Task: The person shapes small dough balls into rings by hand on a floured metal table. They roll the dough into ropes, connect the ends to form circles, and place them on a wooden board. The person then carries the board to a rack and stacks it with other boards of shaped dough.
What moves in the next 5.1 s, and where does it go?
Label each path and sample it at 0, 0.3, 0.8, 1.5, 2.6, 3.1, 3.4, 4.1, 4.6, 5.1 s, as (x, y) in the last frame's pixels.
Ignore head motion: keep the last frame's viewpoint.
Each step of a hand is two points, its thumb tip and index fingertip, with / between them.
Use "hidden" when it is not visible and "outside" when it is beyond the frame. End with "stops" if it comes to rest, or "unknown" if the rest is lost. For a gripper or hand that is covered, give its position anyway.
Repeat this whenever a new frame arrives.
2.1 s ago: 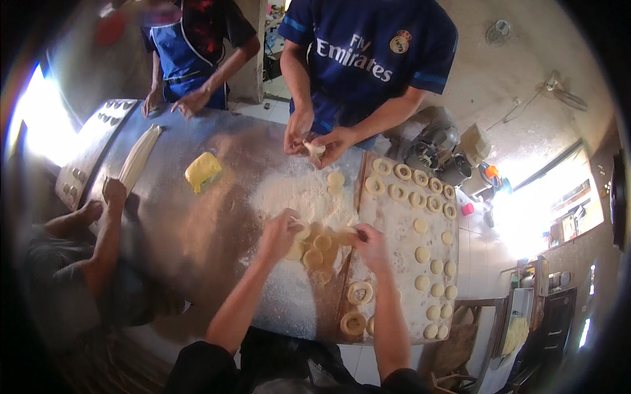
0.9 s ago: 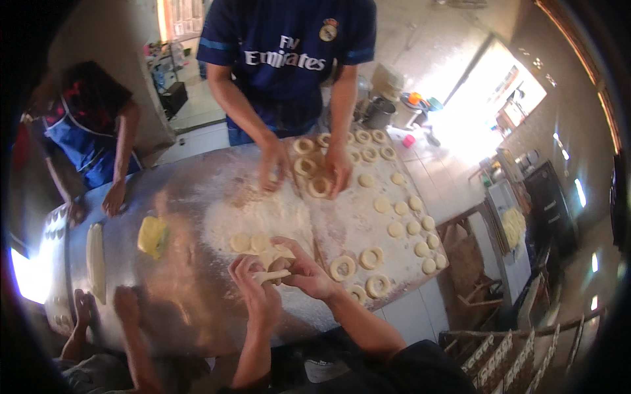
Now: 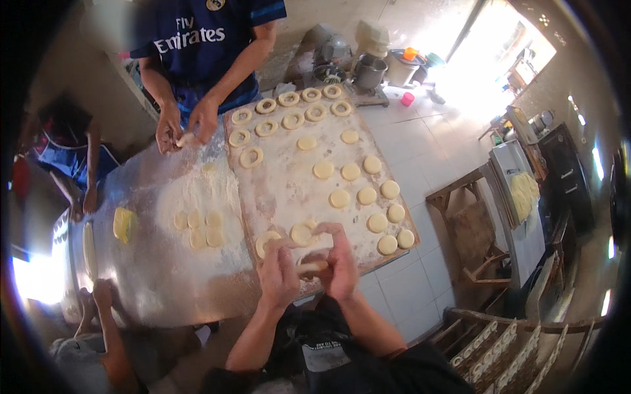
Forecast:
dough piece shaped into a ring: (312, 267) (333, 240) (338, 247) (343, 253) hidden (342, 259) stops
round dough disc: (339, 199) (339, 199) (339, 199) (339, 199) (217, 242) (224, 254) stops
dough piece shaped into a ring: (378, 223) (378, 223) (378, 223) (378, 223) (222, 194) (192, 225) (182, 233) (192, 248) (248, 234) (331, 221)
left hand: (288, 248)/(292, 241) (324, 241)/(327, 235) (345, 226)/(329, 215) (337, 264)/(327, 229) (220, 242)/(213, 231) (193, 232)/(192, 222) (181, 240)/(171, 231) (195, 244)/(196, 235) (239, 234)/(242, 228) (328, 223)/(328, 212)
right hand: (298, 266)/(296, 233) (337, 250)/(331, 225) (357, 231)/(362, 212) (347, 256)/(357, 226) (227, 195)/(228, 187) (198, 226)/(201, 206) (184, 232)/(190, 199) (191, 244)/(194, 217) (254, 251)/(256, 214) (346, 235)/(333, 203)

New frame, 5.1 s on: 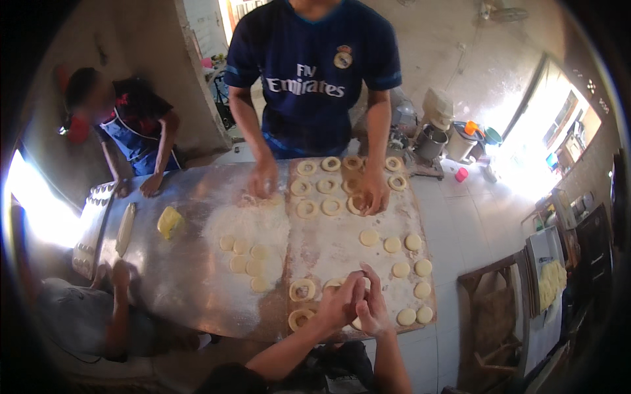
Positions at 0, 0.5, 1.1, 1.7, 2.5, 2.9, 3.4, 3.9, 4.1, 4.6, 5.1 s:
round dough disc: (400, 269) (400, 269) (400, 269) (400, 268) (235, 225) (242, 232) (242, 232) (242, 232) (242, 232) hidden hidden
dough piece shaped into a ring: (406, 316) (406, 316) (407, 316) (408, 315) (264, 221) (238, 246) (229, 258) (252, 280) (280, 272) (375, 304) (413, 305)
left hand: (361, 287)/(364, 277) (376, 273)/(378, 268) (358, 267)/(344, 248) (393, 274)/(387, 257) (241, 229)/(238, 221) (239, 253)/(240, 247) (228, 264)/(226, 248) (224, 258)/(237, 255) (278, 265)/(283, 266) (355, 279)/(356, 270) (403, 287)/(402, 267)
right hand: (373, 301)/(370, 270) (375, 287)/(382, 258) (377, 277)/(389, 259) (408, 318)/(416, 308) (265, 226)/(272, 220) (244, 251)/(250, 240) (234, 268)/(233, 249) (274, 262)/(270, 252) (299, 267)/(293, 250) (396, 296)/(385, 268) (422, 299)/(417, 274)

